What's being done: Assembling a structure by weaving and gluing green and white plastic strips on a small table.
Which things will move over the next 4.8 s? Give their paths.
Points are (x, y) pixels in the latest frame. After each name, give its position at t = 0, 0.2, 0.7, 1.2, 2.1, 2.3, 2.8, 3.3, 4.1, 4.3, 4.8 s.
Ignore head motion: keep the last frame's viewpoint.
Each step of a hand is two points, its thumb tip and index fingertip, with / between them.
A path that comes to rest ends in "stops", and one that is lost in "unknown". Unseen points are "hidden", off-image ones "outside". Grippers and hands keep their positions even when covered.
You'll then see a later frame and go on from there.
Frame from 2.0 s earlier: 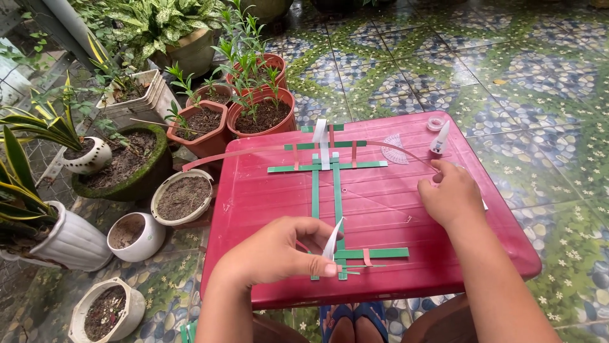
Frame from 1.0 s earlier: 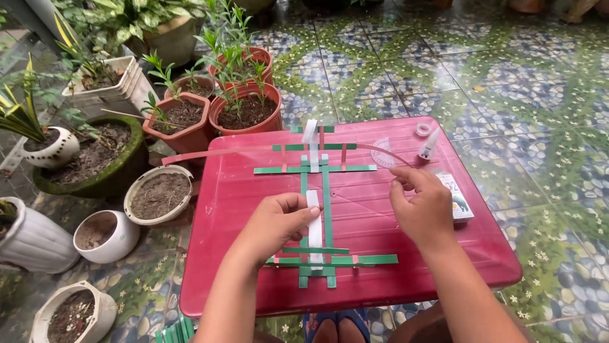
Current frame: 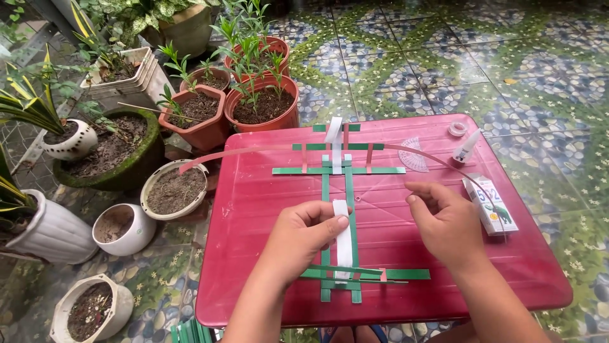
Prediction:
green, white and red plastic strip structure: (339, 215) (338, 217) (337, 217) (337, 216) (354, 255) stops
left hand: (346, 220)/(340, 228) (345, 217)/(347, 223) (343, 215)/(343, 216) (339, 211)/(336, 210) (355, 228)/(354, 225) (357, 228)/(354, 228) (353, 225)/(349, 227) (353, 227)/(347, 228) (353, 227)/(346, 222) (353, 228)/(348, 225) (354, 229)/(350, 225)
right hand: (413, 198)/(408, 187) (413, 199)/(408, 189) (388, 184)/(382, 178) (334, 126)/(340, 135) (364, 207)/(364, 209) (362, 205)/(365, 207) (359, 207)/(360, 209) stops

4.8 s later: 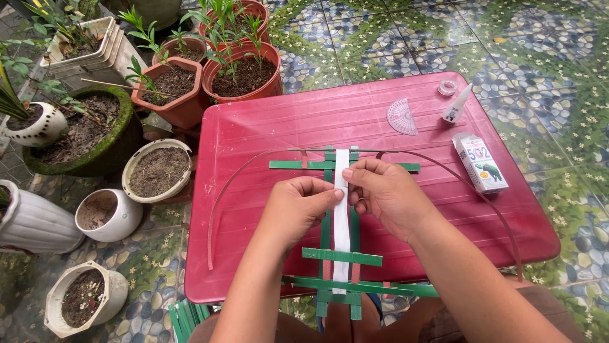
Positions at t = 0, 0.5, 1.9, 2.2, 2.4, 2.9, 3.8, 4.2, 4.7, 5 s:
small white glue bottle: (453, 111) (453, 111) (453, 111) (453, 111) (453, 111) (453, 111) (453, 111) (453, 111) (453, 109) (463, 124)
pointed translucent glue cap: (464, 94) (464, 94) (464, 94) (464, 94) (464, 94) (464, 94) (464, 94) (464, 94) (465, 94) (480, 99)
left hand: (340, 194)/(337, 191) (341, 193)/(336, 191) (338, 186)/(337, 189) (337, 184)/(337, 187) (336, 179)/(334, 180) (341, 196)/(340, 173) (344, 190)/(341, 171) (334, 187)/(343, 175) (328, 183)/(334, 171) (329, 182)/(334, 170)
right hand: (345, 172)/(345, 175) (350, 176)/(347, 183) (350, 185)/(346, 188) (348, 185)/(345, 187) (348, 185)/(346, 187) (348, 184)/(348, 189) (349, 186)/(348, 188) (409, 137)/(410, 149) (448, 106)/(457, 115) (463, 114)/(454, 105)

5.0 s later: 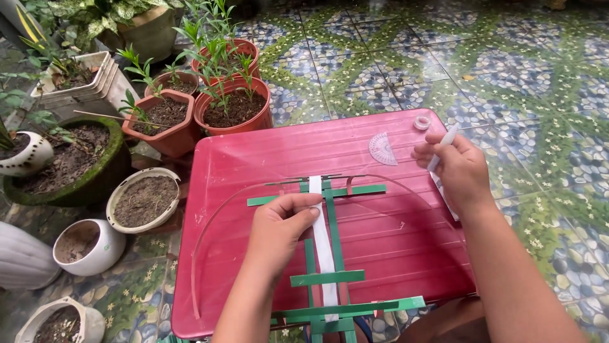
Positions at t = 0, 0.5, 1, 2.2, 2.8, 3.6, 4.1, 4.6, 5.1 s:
small white glue bottle: (437, 157) (450, 137) (424, 150) (427, 157) (425, 161) (435, 163) (434, 161) (446, 155) (403, 159)
pointed translucent glue cap: (449, 135) (451, 122) (417, 139) (417, 145) (412, 151) (420, 161) (418, 160) (414, 190) (414, 190)
right hand: (435, 148)/(428, 141) (444, 128)/(423, 130) (419, 141)/(408, 146) (411, 148)/(419, 166) (408, 155)/(408, 153) (429, 164)/(446, 182) (429, 160)/(450, 180) (444, 166)/(429, 163) (396, 167)/(378, 142)

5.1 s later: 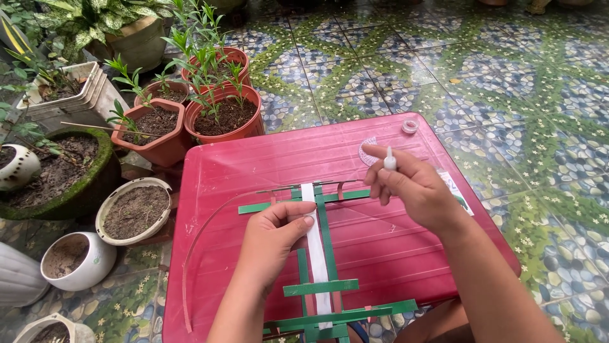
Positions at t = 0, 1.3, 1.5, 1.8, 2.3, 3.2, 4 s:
small white glue bottle: (390, 163) (342, 204) stops
left hand: (311, 221)/(314, 208) (313, 220)/(307, 201) (315, 221)/(304, 200) (312, 216)/(311, 209) (311, 220)/(313, 222) stops
right hand: (384, 171)/(365, 147) (328, 214)/(323, 213) (325, 217)/(324, 218) (326, 217)/(325, 222) (327, 216)/(327, 220) (325, 216)/(325, 219) (325, 217)/(323, 217)

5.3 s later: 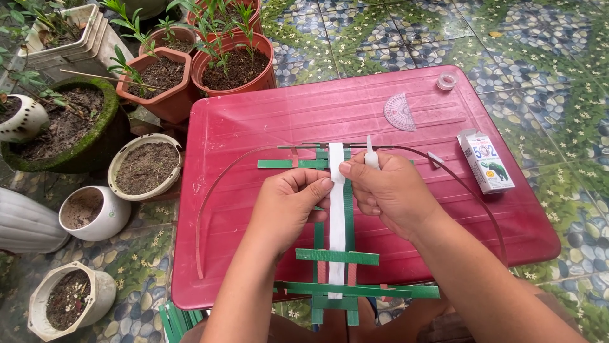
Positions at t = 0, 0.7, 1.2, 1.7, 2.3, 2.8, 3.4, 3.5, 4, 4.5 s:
left hand: (330, 181)/(330, 182) (332, 185)/(326, 170) (334, 184)/(326, 168) (327, 181)/(322, 165) (369, 320)/(330, 315) (373, 324)/(379, 300) (344, 204)/(335, 203) (346, 202)/(336, 202) (346, 198)/(337, 200) (346, 192)/(335, 192)
right hand: (342, 165)/(346, 173) (345, 167)/(345, 172) (343, 170)/(345, 175) (342, 174)/(343, 177) (346, 163)/(353, 171) (348, 161)/(357, 168) (344, 176)/(345, 178) (344, 178)/(345, 177) stops

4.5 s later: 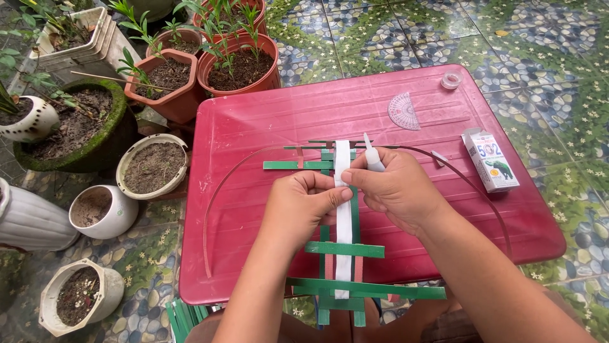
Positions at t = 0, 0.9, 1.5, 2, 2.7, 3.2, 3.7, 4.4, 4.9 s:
left hand: (351, 189)/(340, 190) (338, 172)/(337, 178) (339, 184)/(325, 145) (348, 199)/(339, 164) (354, 197)/(342, 163) (351, 197)/(340, 164) (335, 173)/(337, 185) (342, 184)/(339, 165) (337, 178)/(335, 162)

